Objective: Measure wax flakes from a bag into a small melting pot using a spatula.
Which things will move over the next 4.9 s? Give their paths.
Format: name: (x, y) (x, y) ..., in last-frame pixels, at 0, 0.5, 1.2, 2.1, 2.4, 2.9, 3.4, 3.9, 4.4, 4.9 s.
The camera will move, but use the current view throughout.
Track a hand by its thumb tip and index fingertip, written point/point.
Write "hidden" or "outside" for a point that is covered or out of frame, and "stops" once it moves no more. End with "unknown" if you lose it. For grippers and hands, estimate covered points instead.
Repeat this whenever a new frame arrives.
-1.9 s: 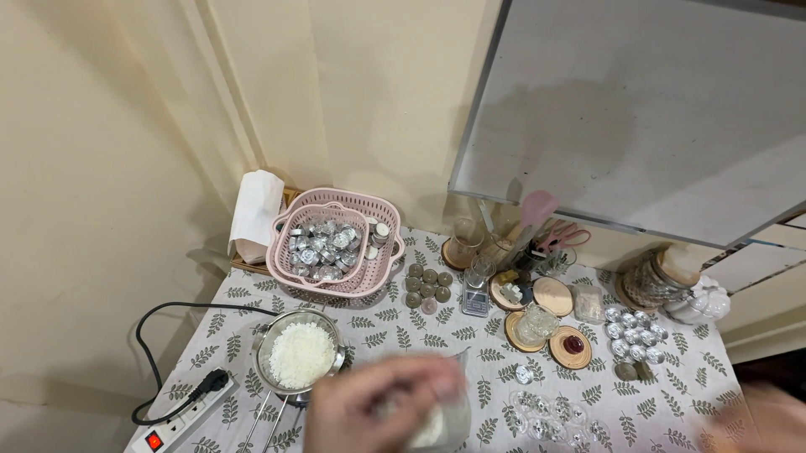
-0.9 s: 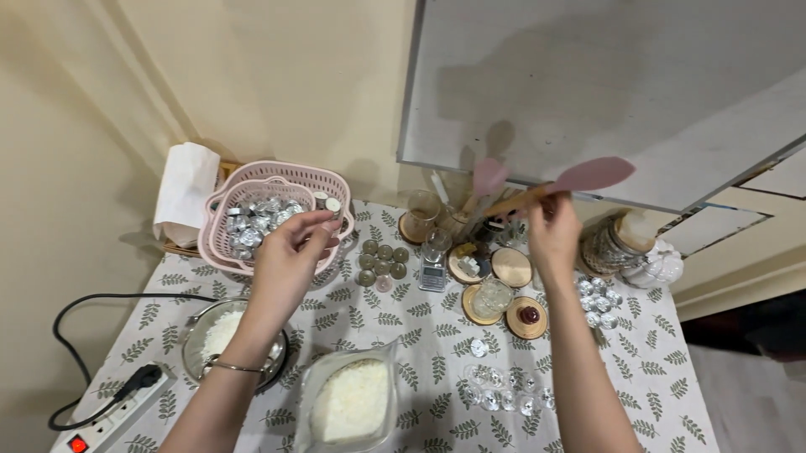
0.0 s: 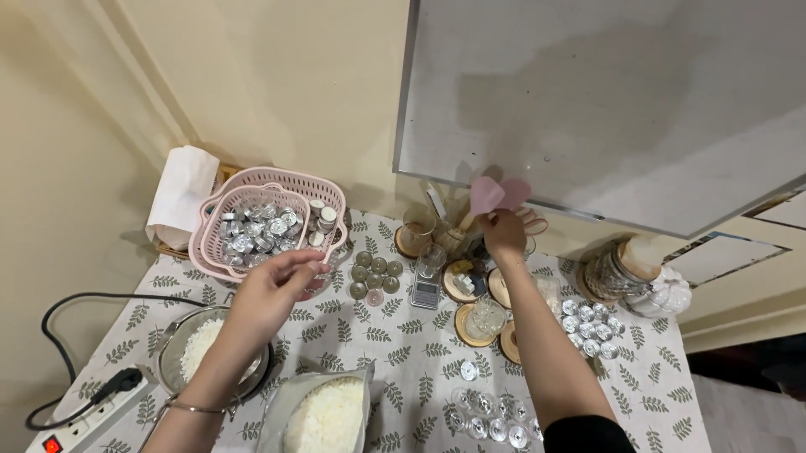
resealable bag of wax flakes: (321, 413) (321, 413) (305, 403) (256, 424) (339, 391) (288, 419) (275, 418) (261, 435) (295, 417) (369, 310)
left hand: (310, 270)/(322, 261) (314, 393)/(298, 330) (276, 406)/(294, 380) (369, 339)/(371, 339) (346, 360)/(353, 352) (278, 391)/(276, 385) (245, 404)/(245, 386) (249, 416)/(251, 398) (299, 420)/(306, 377) (372, 260)/(389, 258)
right hand: (479, 216)/(489, 218) (482, 257)/(490, 252) (397, 340)/(391, 337) (389, 338)/(391, 329) (401, 331)/(401, 328) (390, 325)/(392, 322) (393, 322)/(395, 319) (344, 371)/(354, 364) (389, 379)/(396, 359) (396, 362)/(403, 321)

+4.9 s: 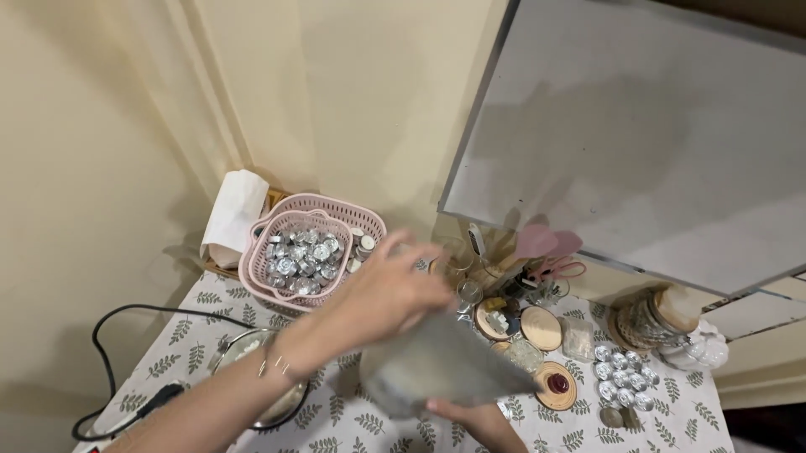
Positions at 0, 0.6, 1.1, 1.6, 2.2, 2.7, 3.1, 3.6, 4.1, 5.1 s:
resealable bag of wax flakes: (435, 362) (433, 236) (404, 223) (405, 227) (404, 197) (423, 238) (428, 218) (411, 222) (411, 229) (407, 213)
left hand: (428, 306)/(447, 306) (441, 185)/(448, 181) (406, 188)/(413, 183) (407, 180)/(396, 179) (409, 163)/(400, 186) (428, 183)/(422, 175) (433, 161)/(428, 161) (416, 178)/(415, 176) (406, 179)/(417, 173) outside/(194, 449)
right hand: (429, 408)/(435, 364) (430, 282)/(440, 280) (404, 266)/(419, 256) (404, 271)/(420, 264) (439, 284)/(432, 273) (456, 287)/(450, 279) (445, 277)/(438, 275) (421, 272)/(420, 273) (423, 280)/(425, 278) (421, 313)/(415, 316)

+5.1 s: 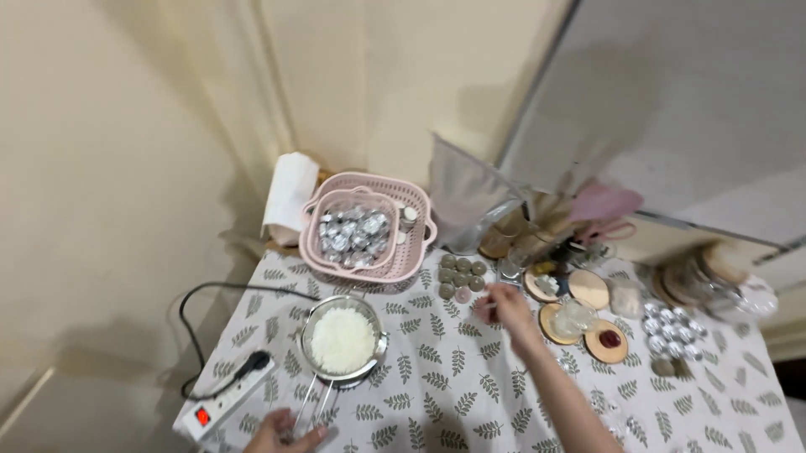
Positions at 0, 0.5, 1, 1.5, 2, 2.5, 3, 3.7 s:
pink silicone spoon spatula with wooden handle: (602, 210) (614, 213) (628, 208) (675, 190) (608, 212) stops
pink flat silicone spatula with wooden handle: (574, 215) (574, 215) (574, 215) (574, 215) (574, 215) (589, 191) (530, 278) (372, 354)
right hand: (493, 287)/(485, 290) (591, 220)/(599, 215) (616, 213)/(614, 212) (651, 197)/(650, 188) (575, 216)/(577, 225) (575, 201)/(580, 199) (531, 271)/(518, 274) (421, 370)/(423, 344)

